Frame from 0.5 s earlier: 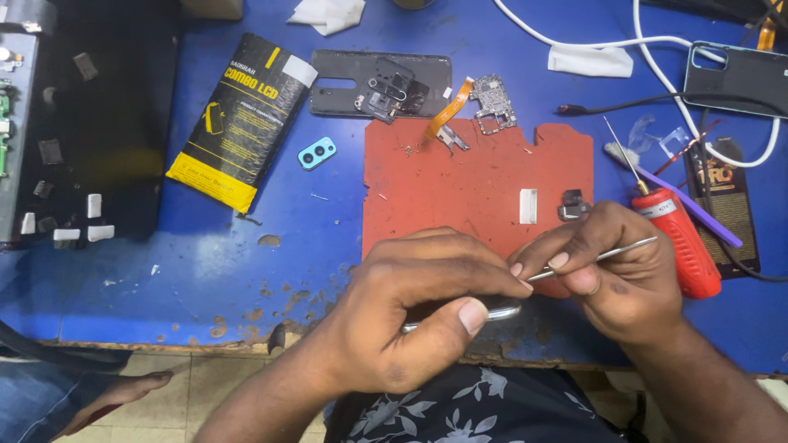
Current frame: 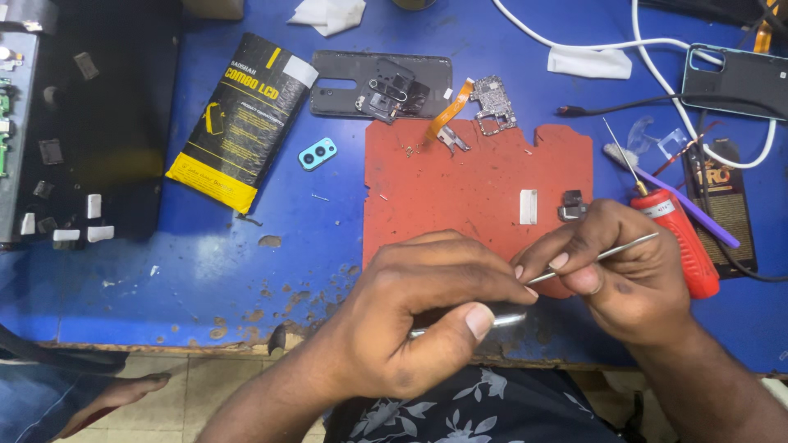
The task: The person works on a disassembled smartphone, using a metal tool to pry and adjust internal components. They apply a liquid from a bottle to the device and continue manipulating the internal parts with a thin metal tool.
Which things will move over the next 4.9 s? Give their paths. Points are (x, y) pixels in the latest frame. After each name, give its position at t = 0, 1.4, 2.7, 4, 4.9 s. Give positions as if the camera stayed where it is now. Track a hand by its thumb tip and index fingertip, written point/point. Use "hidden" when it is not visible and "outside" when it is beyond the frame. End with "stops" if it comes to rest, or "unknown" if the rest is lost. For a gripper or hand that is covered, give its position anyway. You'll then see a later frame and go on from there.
disassembled smartphone: (497, 313) (481, 308) (478, 309) (479, 320) (476, 318)
thin metal tweezers: (591, 260) (572, 250) (557, 239) (555, 248) (559, 259)
left hand: (477, 323)/(519, 294) (460, 325)/(507, 292) (461, 326)/(501, 293) (465, 337)/(501, 303) (460, 335)/(502, 298)
right hand: (574, 273)/(573, 272) (555, 263)/(558, 264) (545, 247)/(547, 249) (540, 252)/(543, 253) (535, 267)/(542, 265)

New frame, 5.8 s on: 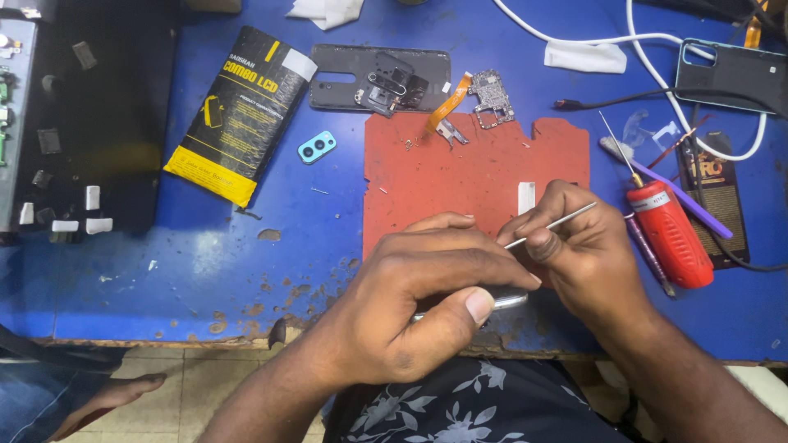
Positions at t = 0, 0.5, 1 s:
disassembled smartphone: (495, 295) (499, 289) (390, 204)
thin metal tweezers: (549, 226) (549, 229) (616, 222)
left hand: (475, 310)/(518, 282) (479, 304)/(520, 278) (316, 167)/(397, 157)
right hand: (536, 229)/(536, 234) (532, 234)/(534, 240) (615, 217)/(613, 224)

